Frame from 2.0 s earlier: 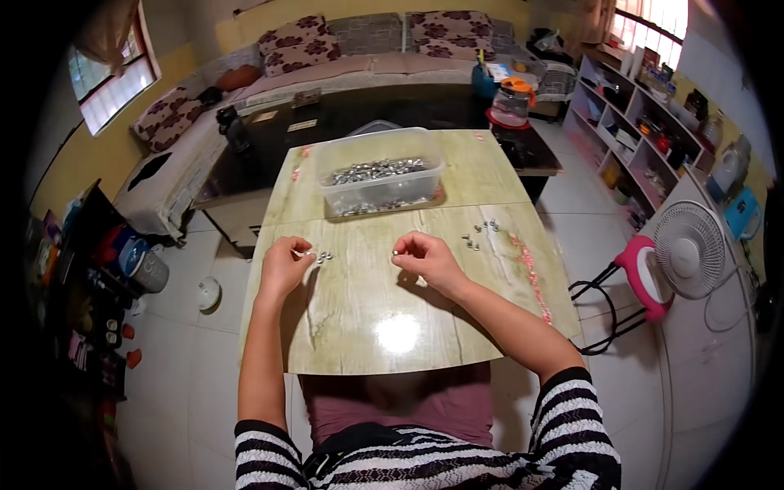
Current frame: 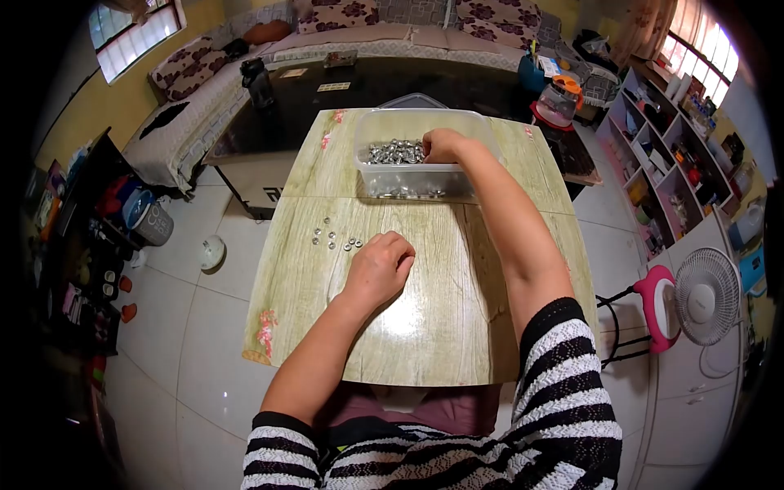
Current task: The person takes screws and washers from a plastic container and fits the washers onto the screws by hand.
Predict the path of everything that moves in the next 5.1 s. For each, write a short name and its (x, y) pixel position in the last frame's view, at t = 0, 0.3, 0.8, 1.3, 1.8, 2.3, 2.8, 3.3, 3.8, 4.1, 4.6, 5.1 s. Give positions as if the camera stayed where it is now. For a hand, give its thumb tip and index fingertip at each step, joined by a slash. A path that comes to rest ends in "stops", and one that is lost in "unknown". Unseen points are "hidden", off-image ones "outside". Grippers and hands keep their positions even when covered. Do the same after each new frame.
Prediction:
short silver screw: hidden hidden (447, 130) (439, 264) stops
small silver nut: hidden hidden (447, 130) (436, 264) stops
right hand: (429, 165)/(427, 156) (431, 164)/(432, 157) (447, 142)/(448, 138) (444, 270)/(447, 259) (440, 271)/(444, 263) stops

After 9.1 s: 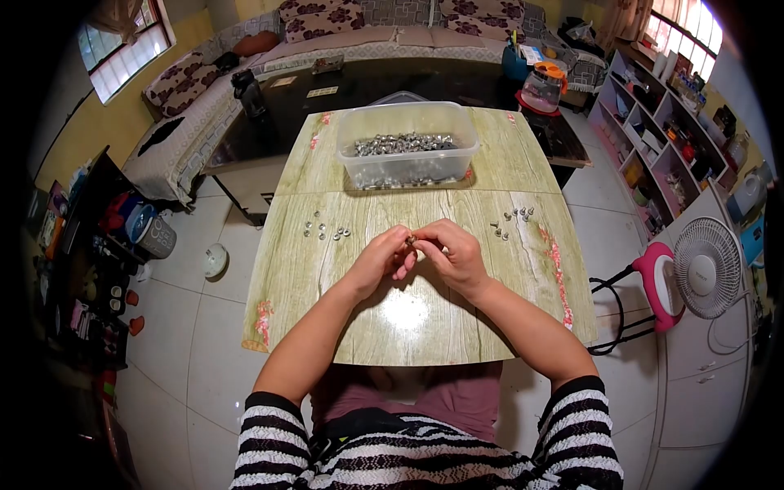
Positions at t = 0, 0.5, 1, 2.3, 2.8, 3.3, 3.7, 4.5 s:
short silver screw: (413, 239) (411, 243) (412, 241) (436, 227) (430, 231) (431, 232) (442, 229) (536, 214)
small silver nut: (409, 239) (407, 243) (408, 241) (394, 224) (305, 212) stops
left hand: (402, 229)/(412, 246) (402, 228)/(410, 252) (405, 228)/(412, 246) (385, 223)/(390, 217) (303, 210)/(301, 205) (304, 213)/(302, 203) (391, 229)/(394, 213) (413, 246)/(417, 235)
right hand: (419, 243)/(421, 236) (416, 245)/(418, 238) (417, 246)/(418, 238) (439, 231)/(439, 223) (434, 236)/(433, 230) (431, 237)/(433, 231) (441, 232)/(444, 228) (538, 212)/(541, 210)

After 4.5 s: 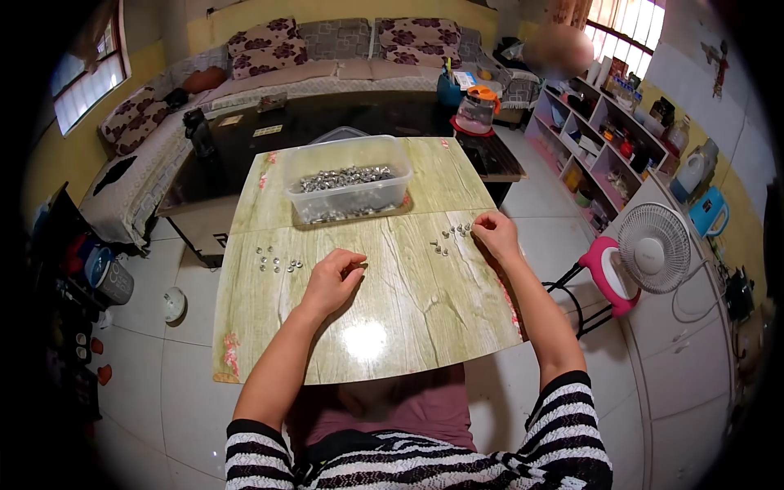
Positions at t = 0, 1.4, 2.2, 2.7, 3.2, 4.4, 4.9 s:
silver screw with nut: hidden hidden hidden (355, 181) (368, 196) (361, 257) (361, 257)
right hand: (475, 227)/(478, 224) (351, 189)/(353, 174) (361, 185)/(358, 184) (358, 185)/(357, 182) (376, 183)/(370, 187) (366, 253)/(368, 249) (366, 253)/(365, 260)

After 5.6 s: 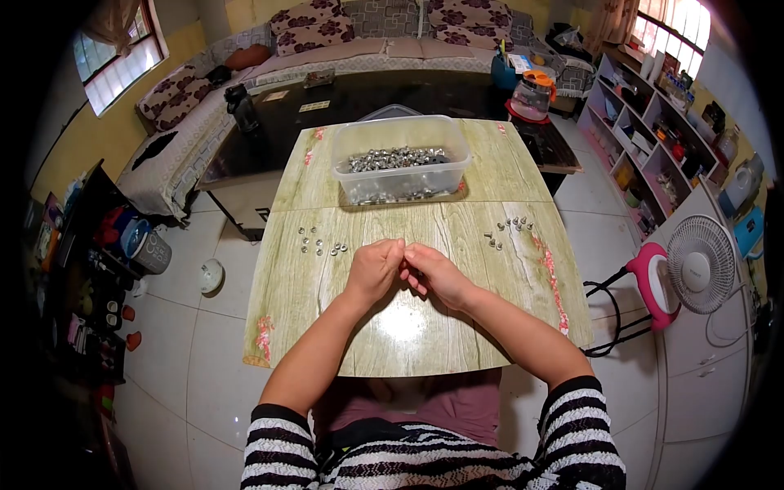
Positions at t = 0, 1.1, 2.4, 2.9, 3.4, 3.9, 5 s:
left hand: (404, 248)/(400, 257) (397, 241)/(400, 256) stops
right hand: (409, 248)/(404, 264) (404, 256)/(408, 245) stops

